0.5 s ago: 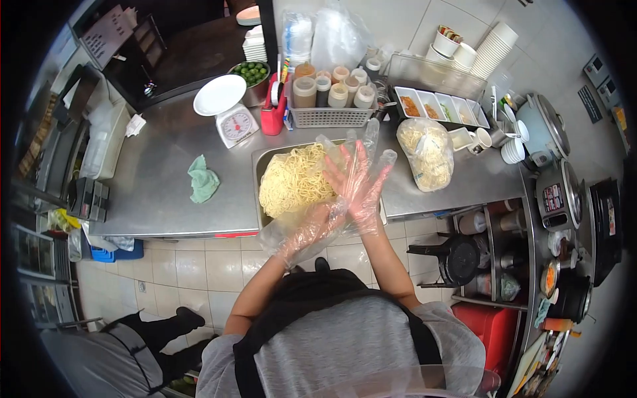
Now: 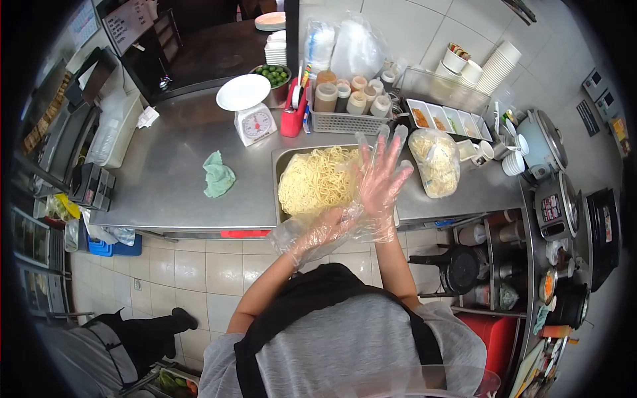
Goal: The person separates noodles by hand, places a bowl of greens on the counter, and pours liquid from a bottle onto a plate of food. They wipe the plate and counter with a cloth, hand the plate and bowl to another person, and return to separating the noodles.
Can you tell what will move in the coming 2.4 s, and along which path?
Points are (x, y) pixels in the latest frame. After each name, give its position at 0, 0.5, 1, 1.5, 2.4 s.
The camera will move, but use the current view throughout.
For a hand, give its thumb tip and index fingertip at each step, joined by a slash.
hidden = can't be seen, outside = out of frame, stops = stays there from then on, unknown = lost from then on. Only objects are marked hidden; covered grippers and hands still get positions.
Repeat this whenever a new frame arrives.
bunch of yellow noodles: (330, 176) (330, 176) (346, 174) (365, 148) (323, 175)
left hand: (355, 223)/(352, 217) (328, 190)/(332, 188) (309, 199)/(303, 184) (316, 176)/(309, 156) (295, 173)/(291, 160)
right hand: (416, 168)/(397, 139) (353, 177)/(364, 129) (359, 168)/(358, 148) (369, 141)/(370, 121) (344, 177)/(341, 160)

